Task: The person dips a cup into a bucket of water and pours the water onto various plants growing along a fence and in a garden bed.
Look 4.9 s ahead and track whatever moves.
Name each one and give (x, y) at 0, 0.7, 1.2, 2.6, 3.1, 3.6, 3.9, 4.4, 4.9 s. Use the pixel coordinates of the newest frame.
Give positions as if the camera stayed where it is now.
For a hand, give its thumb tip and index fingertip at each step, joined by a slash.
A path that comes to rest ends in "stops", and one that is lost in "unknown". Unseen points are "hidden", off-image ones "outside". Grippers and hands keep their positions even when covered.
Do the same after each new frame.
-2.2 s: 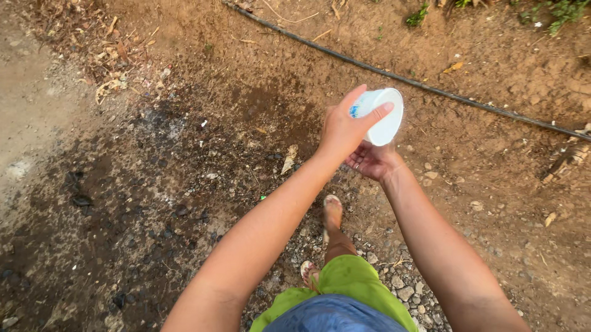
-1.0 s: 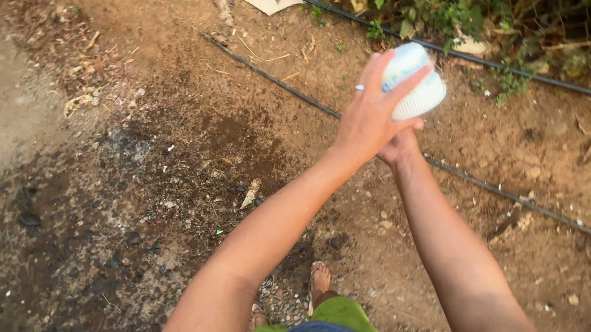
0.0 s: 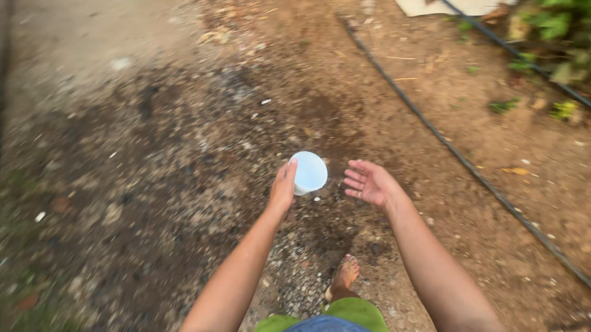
white plastic cup with printed label: (307, 173) (152, 276) outside outside outside outside outside outside outside
left hand: (293, 160)/(291, 161) (118, 283)/(143, 265) outside outside outside outside outside outside outside
right hand: (361, 162)/(351, 163) (157, 267)/(165, 263) (26, 318)/(61, 315) outside outside outside outside outside outside

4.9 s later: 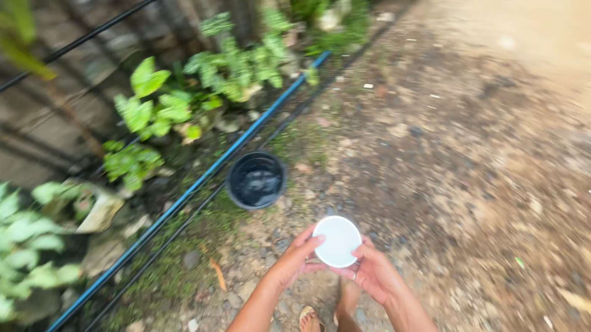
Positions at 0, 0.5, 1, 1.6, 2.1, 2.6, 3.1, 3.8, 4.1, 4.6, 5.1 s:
white plastic cup with printed label: (336, 242) (517, 315) outside outside outside outside outside outside outside outside outside
left hand: (321, 237)/(323, 224) (499, 301)/(491, 284) outside outside outside outside outside outside outside outside outside
right hand: (355, 251)/(348, 235) outside/(534, 320) outside outside outside outside outside outside outside outside outside

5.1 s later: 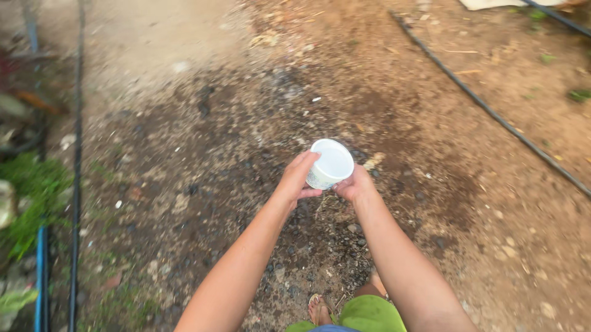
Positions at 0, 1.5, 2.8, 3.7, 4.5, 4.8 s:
white plastic cup with printed label: (330, 164) outside outside outside outside outside
left hand: (316, 154)/(316, 150) outside outside outside outside outside
right hand: (346, 160)/(335, 155) outside outside outside outside outside

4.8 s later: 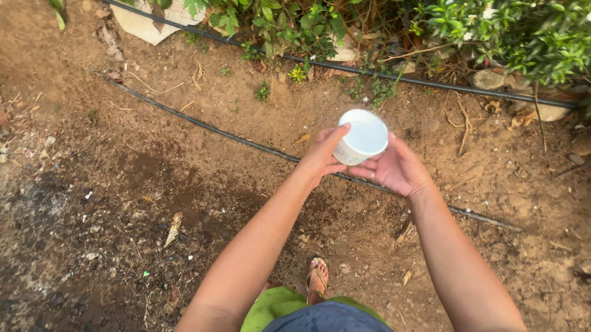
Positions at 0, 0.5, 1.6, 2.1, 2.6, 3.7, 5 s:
white plastic cup with printed label: (361, 137) (383, 153) (476, 220) (487, 244) (487, 259) outside outside
left hand: (347, 127)/(337, 129) (336, 156)/(344, 164) (403, 193)/(414, 196) (409, 209)/(414, 214) (418, 217)/(411, 214) (375, 268)/(379, 268) outside
right hand: (390, 134)/(364, 128) (404, 156)/(405, 141) (500, 227)/(499, 197) (515, 254)/(507, 217) (504, 271)/(498, 230) outside/(443, 323) outside

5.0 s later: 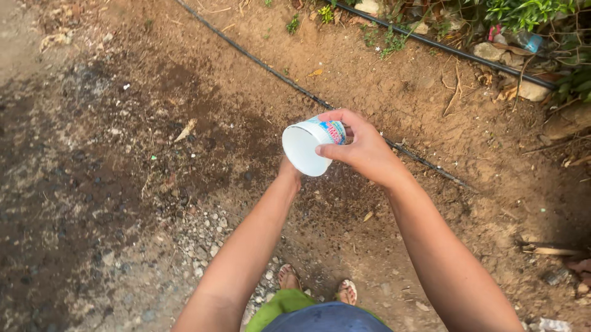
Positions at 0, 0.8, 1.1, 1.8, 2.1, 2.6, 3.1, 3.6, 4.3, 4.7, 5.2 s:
white plastic cup with printed label: (313, 145) (423, 196) (461, 216) (423, 271) (352, 309) outside outside outside outside outside outside
left hand: (308, 143)/(312, 145) (391, 188)/(389, 191) (422, 195)/(421, 198) (384, 217)/(381, 212) (342, 251)/(326, 232) outside outside outside outside outside outside
right hand: (318, 152)/(320, 121) (428, 215)/(427, 174) (465, 241)/(464, 196) (433, 301)/(420, 252) (359, 329)/(356, 278) outside outside outside outside outside outside

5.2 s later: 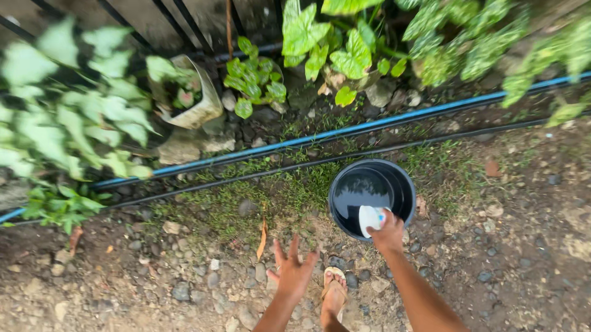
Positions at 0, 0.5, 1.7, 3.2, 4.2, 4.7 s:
white plastic cup with printed label: (372, 220) (361, 203) (342, 305) outside hidden hidden
left hand: (317, 252)/(295, 236) (317, 235)/(298, 225) (315, 304)/(306, 269) outside outside outside
right hand: (367, 230)/(384, 209) (358, 213)/(369, 197) (359, 327)/(361, 291) outside unknown

